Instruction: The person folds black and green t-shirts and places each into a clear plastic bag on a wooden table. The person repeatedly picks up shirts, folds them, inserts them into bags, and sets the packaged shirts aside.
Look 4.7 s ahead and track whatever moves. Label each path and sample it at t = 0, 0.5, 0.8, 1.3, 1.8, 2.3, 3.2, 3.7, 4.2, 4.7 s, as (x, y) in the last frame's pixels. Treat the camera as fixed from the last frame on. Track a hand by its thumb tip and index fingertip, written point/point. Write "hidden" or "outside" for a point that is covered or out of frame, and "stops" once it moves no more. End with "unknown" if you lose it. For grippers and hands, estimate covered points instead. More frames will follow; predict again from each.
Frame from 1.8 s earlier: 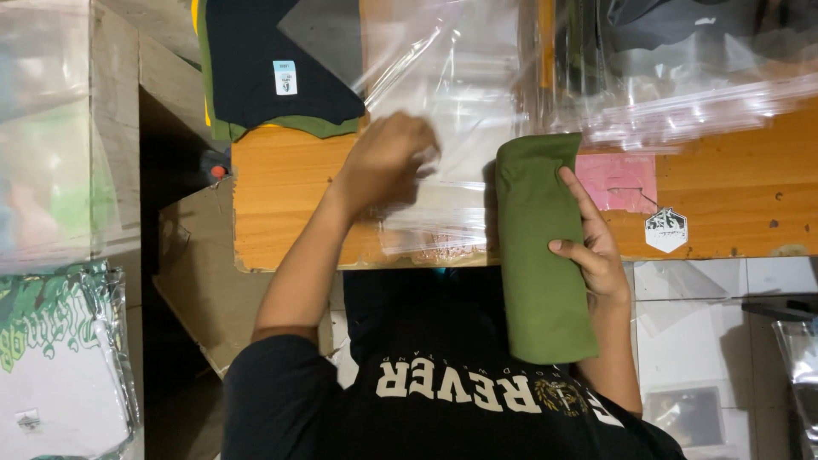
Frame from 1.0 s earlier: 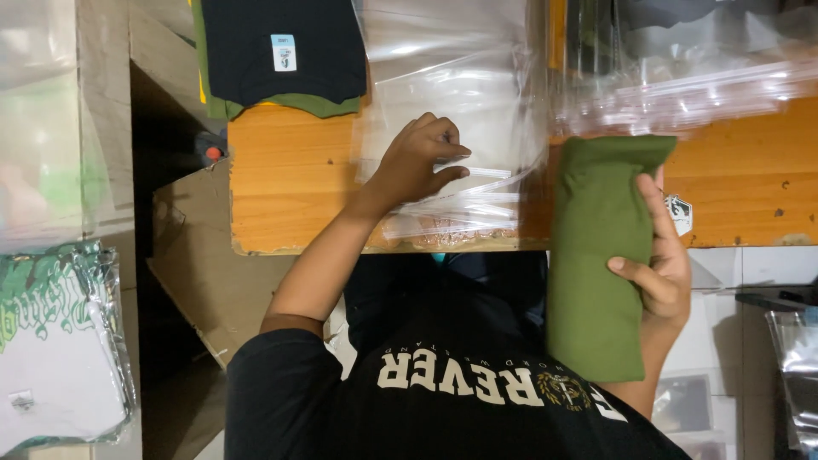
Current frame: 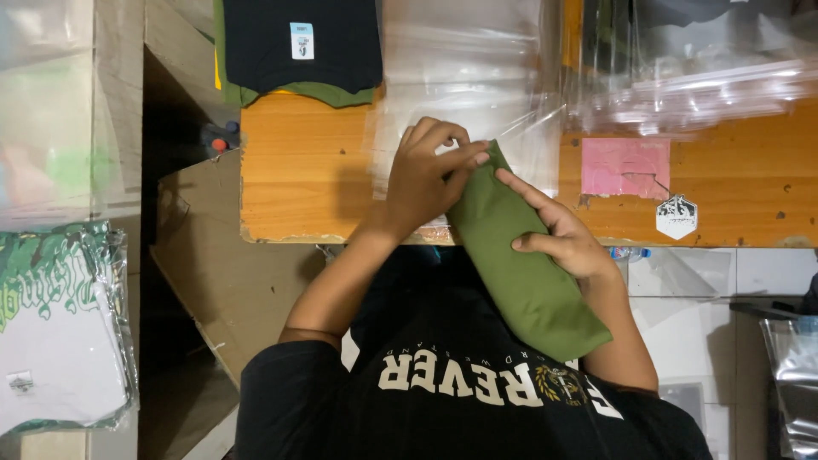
olive green t-shirt: (524, 256) (491, 223) (484, 205) (493, 221) (486, 196) (484, 158) (494, 151) (481, 143) (483, 136) (479, 142)
clear plastic bag: (470, 83) (464, 77) (467, 80) (467, 85) (468, 98) (463, 125) (488, 128) (489, 136) (480, 131) (479, 134)
left hand: (482, 155)/(490, 146) (440, 139)/(361, 105) (450, 153)/(367, 128) (457, 133)/(392, 140) (475, 181)/(424, 148) (481, 253)/(446, 177) (431, 151)/(439, 152) (380, 79)/(410, 63) (371, 71)/(406, 51) (372, 75)/(410, 68)
right hand: (517, 245)/(505, 172) (499, 213)/(499, 140) (494, 198)/(498, 124) (505, 208)/(512, 137) (503, 185)/(512, 115) (490, 150)/(514, 73) (512, 154)/(533, 54) (485, 149)/(479, 64) (464, 158)/(495, 94) (453, 134)/(455, 109)

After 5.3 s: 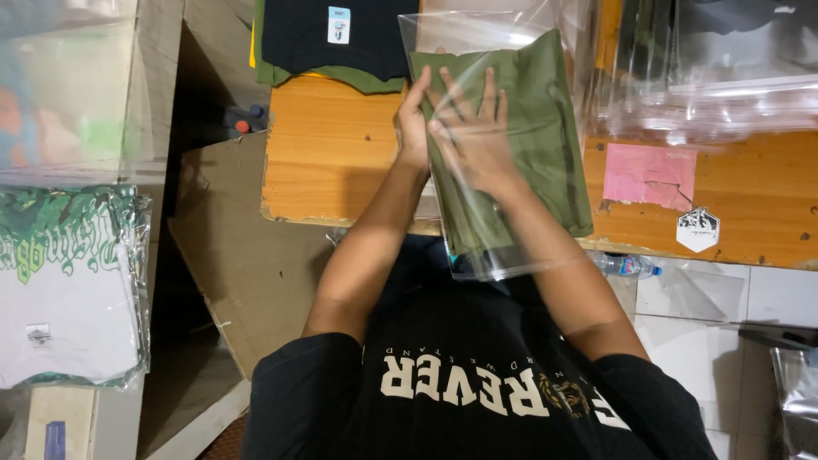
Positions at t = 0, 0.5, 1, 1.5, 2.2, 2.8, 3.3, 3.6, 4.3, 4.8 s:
olive green t-shirt: (506, 143) (508, 146) (503, 137) (502, 137) (490, 137) (490, 137) (490, 137) (490, 137) (490, 137) (488, 152)
clear plastic bag: (501, 138) (505, 137) (501, 127) (500, 124) (492, 119) (492, 119) (492, 119) (492, 119) (493, 122) (491, 134)
left hand: (422, 73)/(432, 75) (431, 76)/(440, 52) (446, 73)/(451, 68) (430, 67)/(414, 28) (473, 158)/(474, 106) (500, 46)/outside (474, 111)/(474, 62) (463, 145)/(460, 97) (399, 208)/(421, 196) (402, 238)/(408, 232)
right hand: (432, 123)/(430, 79) (454, 101)/(511, 45) (457, 200)/(541, 125) (468, 258)/(510, 191) (471, 219)/(510, 156) (505, 52)/(543, 7) (518, 136)/(553, 81) (516, 167)/(541, 117) (556, 221)/(547, 202) (553, 247)/(551, 243)

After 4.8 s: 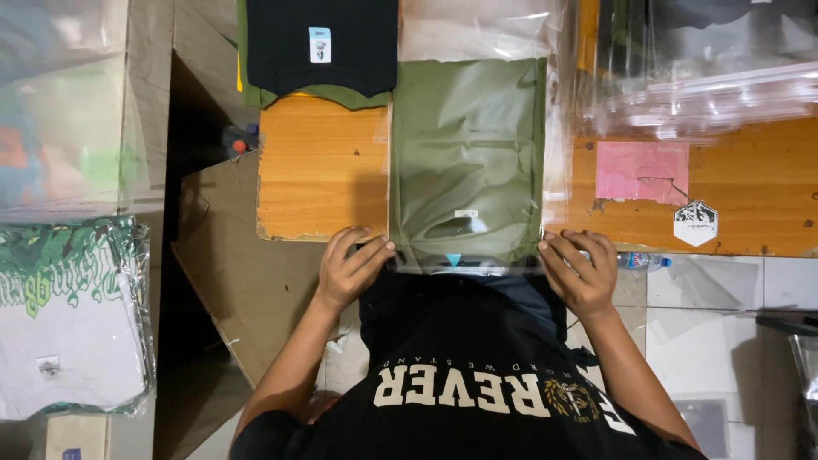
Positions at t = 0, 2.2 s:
olive green t-shirt: (467, 161) (462, 18)
clear plastic bag: (468, 143) (460, 34)
left hand: (389, 250)/(395, 244) (292, 27)/(308, 52)
right hand: (540, 250)/(538, 246) outside

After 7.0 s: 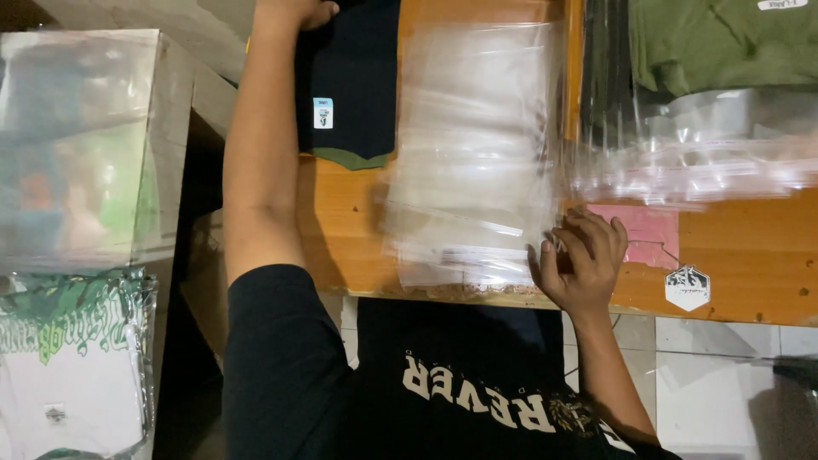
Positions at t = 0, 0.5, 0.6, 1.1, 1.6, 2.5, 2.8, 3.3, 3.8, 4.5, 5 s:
black t-shirt: hidden hidden hidden (473, 193) (478, 200) (472, 184) (480, 183) (480, 227) (509, 278) (570, 312) (569, 317)
right hand: (551, 241)/(555, 236) (509, 235)/(531, 199) (470, 247)/(515, 167) (519, 232)/(519, 207) (528, 218)/(524, 210) (485, 223)/(489, 177) (464, 257)/(498, 175) (509, 278)/(504, 216) (514, 284)/(520, 210) (592, 318)/(591, 237) (593, 327)/(592, 243)

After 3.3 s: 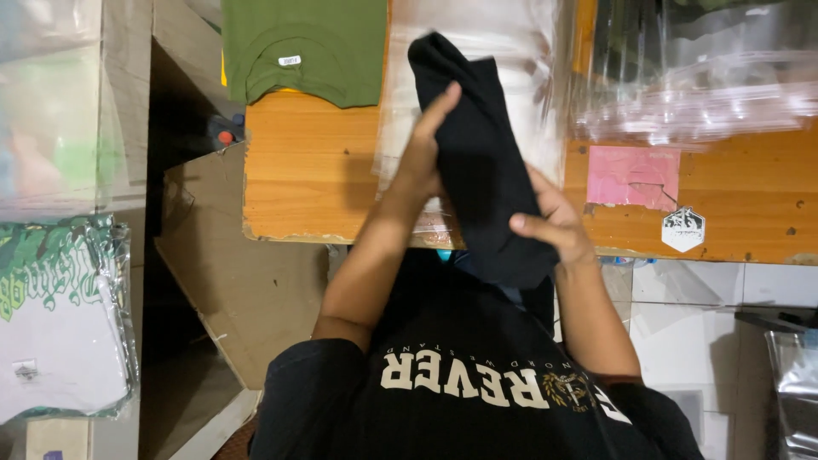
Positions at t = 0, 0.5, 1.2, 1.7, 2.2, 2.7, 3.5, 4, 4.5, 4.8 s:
black t-shirt: (486, 166) (517, 218) (575, 255) (574, 259) (571, 265) (546, 250) (500, 202) (478, 198) (490, 153) (489, 138)
clear plastic bag: (473, 87) (473, 87) (469, 94) (474, 89) (478, 88) (484, 84) (483, 82) (482, 85) (499, 131) (500, 153)
left hand: (456, 87)/(474, 84) (527, 136)/(513, 95) (448, 172)/(451, 168) (470, 137)/(474, 122) (453, 136)/(472, 112) (474, 138)/(486, 116) (503, 189)/(520, 175) (412, 120)/(347, 97) (477, 210)/(445, 141) (499, 249)/(443, 155)
right hand: (516, 219)/(511, 155) (522, 224)/(532, 144) (598, 260)/(599, 177) (598, 268)/(600, 182) (585, 277)/(585, 189) (557, 251)/(553, 168) (512, 186)/(522, 117) (490, 196)/(487, 120) (509, 147)/(519, 75) (497, 141)/(511, 58)

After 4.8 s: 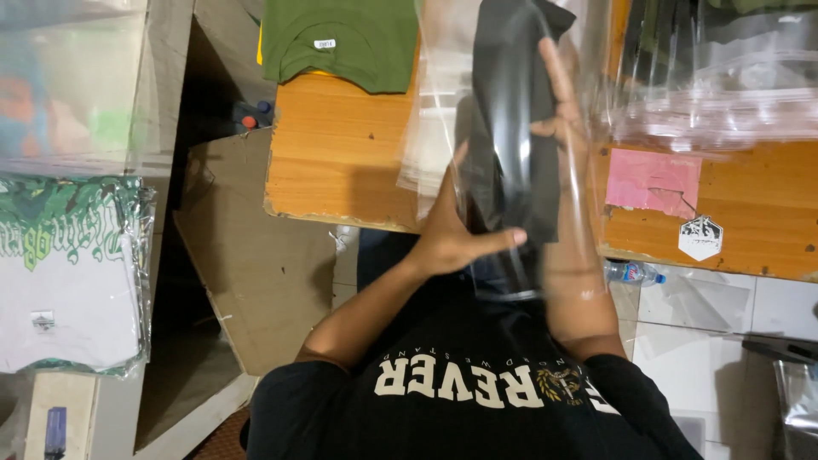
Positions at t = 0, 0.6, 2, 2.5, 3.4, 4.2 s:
black t-shirt: (514, 128) (509, 170) (501, 160) (509, 157) (507, 144) (497, 158)
clear plastic bag: (524, 143) (513, 157) (492, 140) (499, 138) (503, 127) (499, 135)
left hand: (518, 232)/(468, 140) (442, 120)/(447, 126) (413, 108)/(415, 98) (422, 105)/(419, 96) (431, 80)/(392, 22) (418, 243)/(432, 221)
right hand: (522, 131)/(542, 50) (522, 178)/(505, 90) (439, 156)/(439, 108) (440, 146)/(429, 106) (457, 217)/(505, 151) (579, 256)/(559, 241)

